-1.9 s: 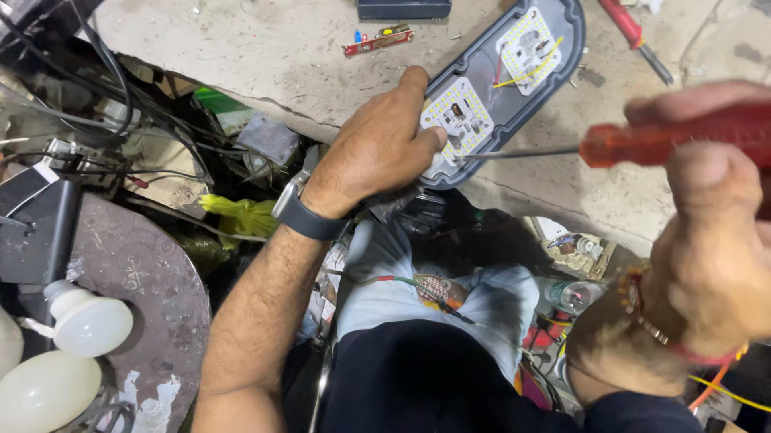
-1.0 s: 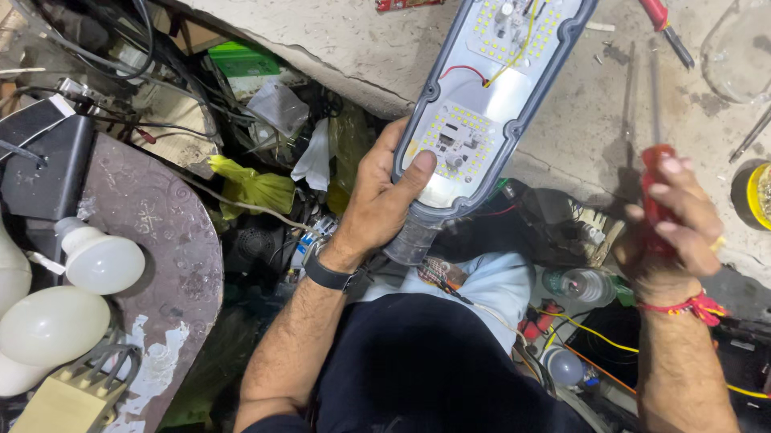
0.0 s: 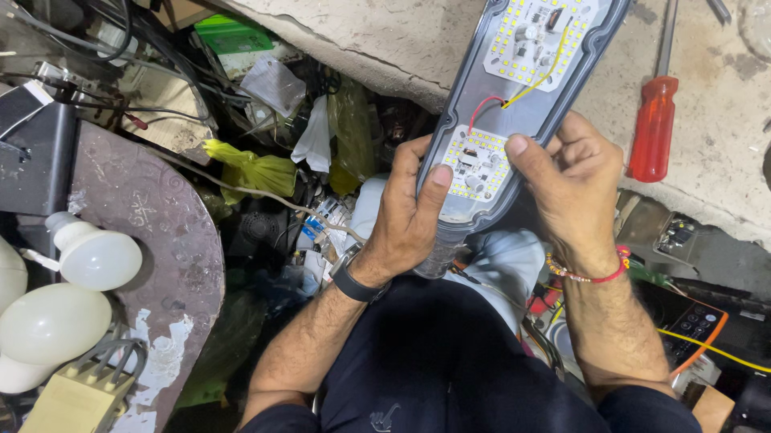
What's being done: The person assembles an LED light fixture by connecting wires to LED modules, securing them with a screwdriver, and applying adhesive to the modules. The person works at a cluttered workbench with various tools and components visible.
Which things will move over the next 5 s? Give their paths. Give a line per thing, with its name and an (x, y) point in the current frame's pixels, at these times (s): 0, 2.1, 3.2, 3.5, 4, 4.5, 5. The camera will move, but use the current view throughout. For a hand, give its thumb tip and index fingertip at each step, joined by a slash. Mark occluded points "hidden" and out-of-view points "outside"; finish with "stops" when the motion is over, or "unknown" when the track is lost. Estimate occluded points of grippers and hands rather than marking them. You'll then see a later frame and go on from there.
grey LED street light fixture: (502, 111) (631, 25) (631, 25) (631, 25) (631, 25) (629, 43) (628, 68)
small white glue bottle: hidden hidden (596, 208) (592, 179) (735, 125) (690, 130) outside
left hand: (445, 174)/(445, 142) outside (606, 185)/(579, 187) (611, 149)/(573, 147) outside (531, 38)/outside (544, 144)/outside
right hand: (515, 139)/(518, 119) (720, 130)/(731, 110) (565, 214)/(566, 183) (560, 177)/(575, 151) (735, 143)/(722, 118) (696, 128)/(693, 117) outside/(769, 134)

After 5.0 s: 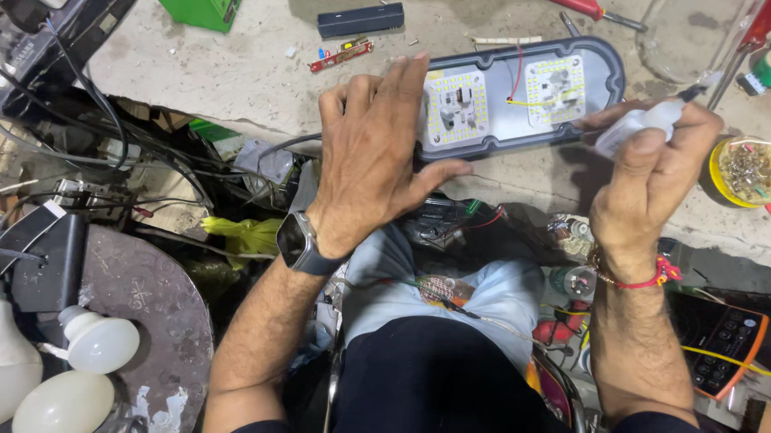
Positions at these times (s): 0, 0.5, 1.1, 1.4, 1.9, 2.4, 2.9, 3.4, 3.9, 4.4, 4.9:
grey LED street light fixture: (494, 102) (491, 106) (488, 105) (483, 101) (471, 100) (469, 101) stops
small white glue bottle: (641, 126) (571, 147) (598, 116) (557, 105) (527, 81) (505, 70) (503, 67) (502, 67) (508, 65) (514, 65) (518, 66)
left hand: (452, 173)/(418, 62) (450, 157)/(454, 89) (452, 145)/(456, 92) (452, 143)/(444, 83) (432, 121)/(429, 93) (433, 127)/(429, 100) stops
right hand: (639, 144)/(640, 129) (569, 148)/(581, 140) (584, 132)/(606, 100) (539, 119)/(572, 90) (522, 100)/(535, 65) (506, 88)/(508, 52) (514, 83)/(503, 52) (511, 85)/(503, 53) (517, 81)/(511, 52) (523, 81)/(517, 51) (532, 82)/(522, 53)

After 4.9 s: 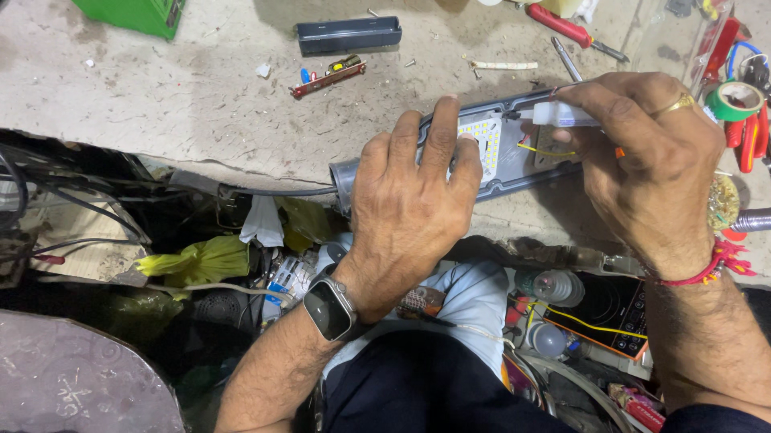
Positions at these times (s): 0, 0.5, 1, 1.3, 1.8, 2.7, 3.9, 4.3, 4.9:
grey LED street light fixture: (496, 148) (496, 148) (499, 153) (513, 161) (519, 164) (531, 183) (502, 170) stops
small white glue bottle: (560, 114) (560, 115) (594, 124) (606, 164) (621, 174) (665, 204) (569, 187) (571, 190) (577, 195)
left hand: (456, 171)/(458, 142) (455, 171)/(459, 140) (466, 181)/(468, 137) (472, 179)/(474, 144) (488, 193)/(480, 155) (476, 276)/(465, 200) (469, 264)/(442, 195) (470, 265)/(442, 193) (471, 265)/(436, 192)
right hand: (570, 130)/(573, 104) (574, 131)/(574, 105) (578, 141)/(604, 110) (586, 179)/(613, 146) (621, 193)/(633, 173) (646, 230)/(671, 189) (551, 201)/(580, 172) (555, 206)/(579, 179) (558, 210)/(584, 180)

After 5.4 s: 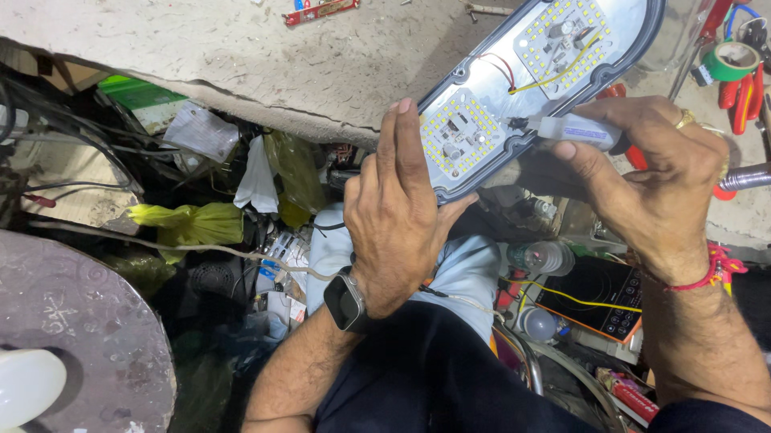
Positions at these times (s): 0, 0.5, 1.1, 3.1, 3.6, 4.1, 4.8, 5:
grey LED street light fixture: (499, 99) (496, 100) (496, 90) (488, 36) (489, 40) (500, 34) outside (496, 33)
small white glue bottle: (577, 130) (577, 134) (612, 119) outside outside outside (745, 48) (720, 50)
left hand: (469, 206)/(402, 107) (471, 205)/(396, 104) (434, 203)/(405, 98) outside outside outside outside outside
right hand: (559, 146)/(584, 115) (562, 148)/(587, 121) (594, 134)/(621, 107) outside outside outside (767, 51)/(766, 26) (722, 56)/(762, 30)

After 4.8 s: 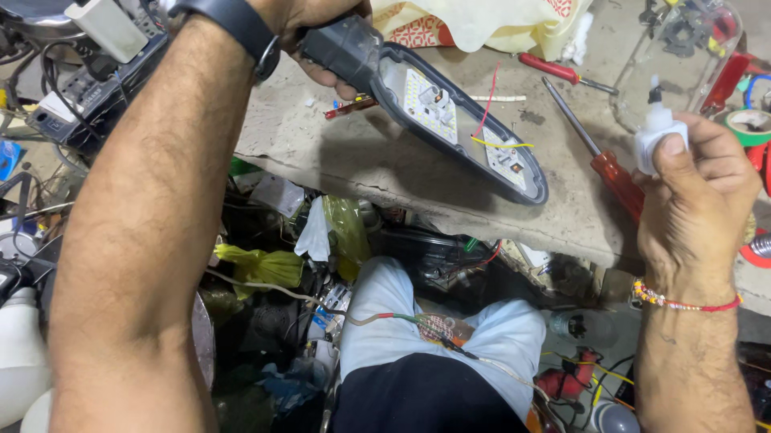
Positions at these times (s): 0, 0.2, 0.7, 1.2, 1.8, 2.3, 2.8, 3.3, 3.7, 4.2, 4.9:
grey LED street light fixture: (441, 114) (424, 140) (451, 197) (449, 197) (439, 190) (456, 200) (467, 200) (462, 200) (454, 196) (453, 197) (461, 204)
small white glue bottle: (660, 136) (644, 138) (592, 116) (558, 126) (558, 126) (558, 126) (558, 126) (558, 126) hidden hidden hidden
left hand: outside/(373, 28) (363, 17)/(344, 67) (364, 145)/(348, 185) (372, 147)/(354, 179) (368, 128)/(348, 157) (396, 255)/(395, 163) (427, 255)/(406, 186) (434, 248)/(406, 184) (432, 253)/(405, 183) (431, 248)/(401, 189) (444, 249)/(407, 190)
right hand: (669, 138)/(675, 118) (640, 143)/(675, 121) (589, 140)/(615, 112) (462, 215)/(464, 197) (406, 239)/(429, 185) (424, 242)/(443, 199) (424, 245)/(448, 203) (430, 243)/(442, 197) (453, 205)/(449, 192) (443, 208)/(440, 194) (526, 170)/(529, 158)

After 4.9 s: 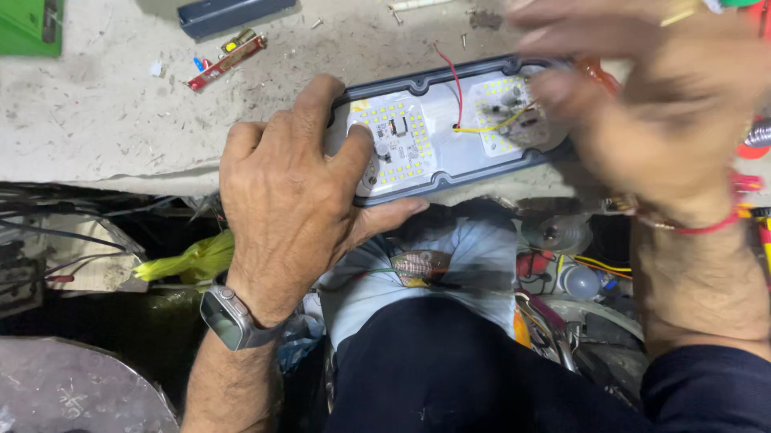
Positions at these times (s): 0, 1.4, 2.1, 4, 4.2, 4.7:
small white glue bottle: hidden hidden hidden hidden (682, 112) (593, 126)
left hand: (427, 211)/(354, 138) (433, 200)/(388, 47) (236, 209)/(133, 138) (447, 137)/(529, 60) (412, 180)/(454, 46) (335, 201)/(300, 122)
right hand: (534, 78)/(535, 53) (499, 145)/(500, 91) (492, 130)/(503, 84) (702, 33)/outside (663, 132)/(717, 90) (580, 141)/(598, 116)

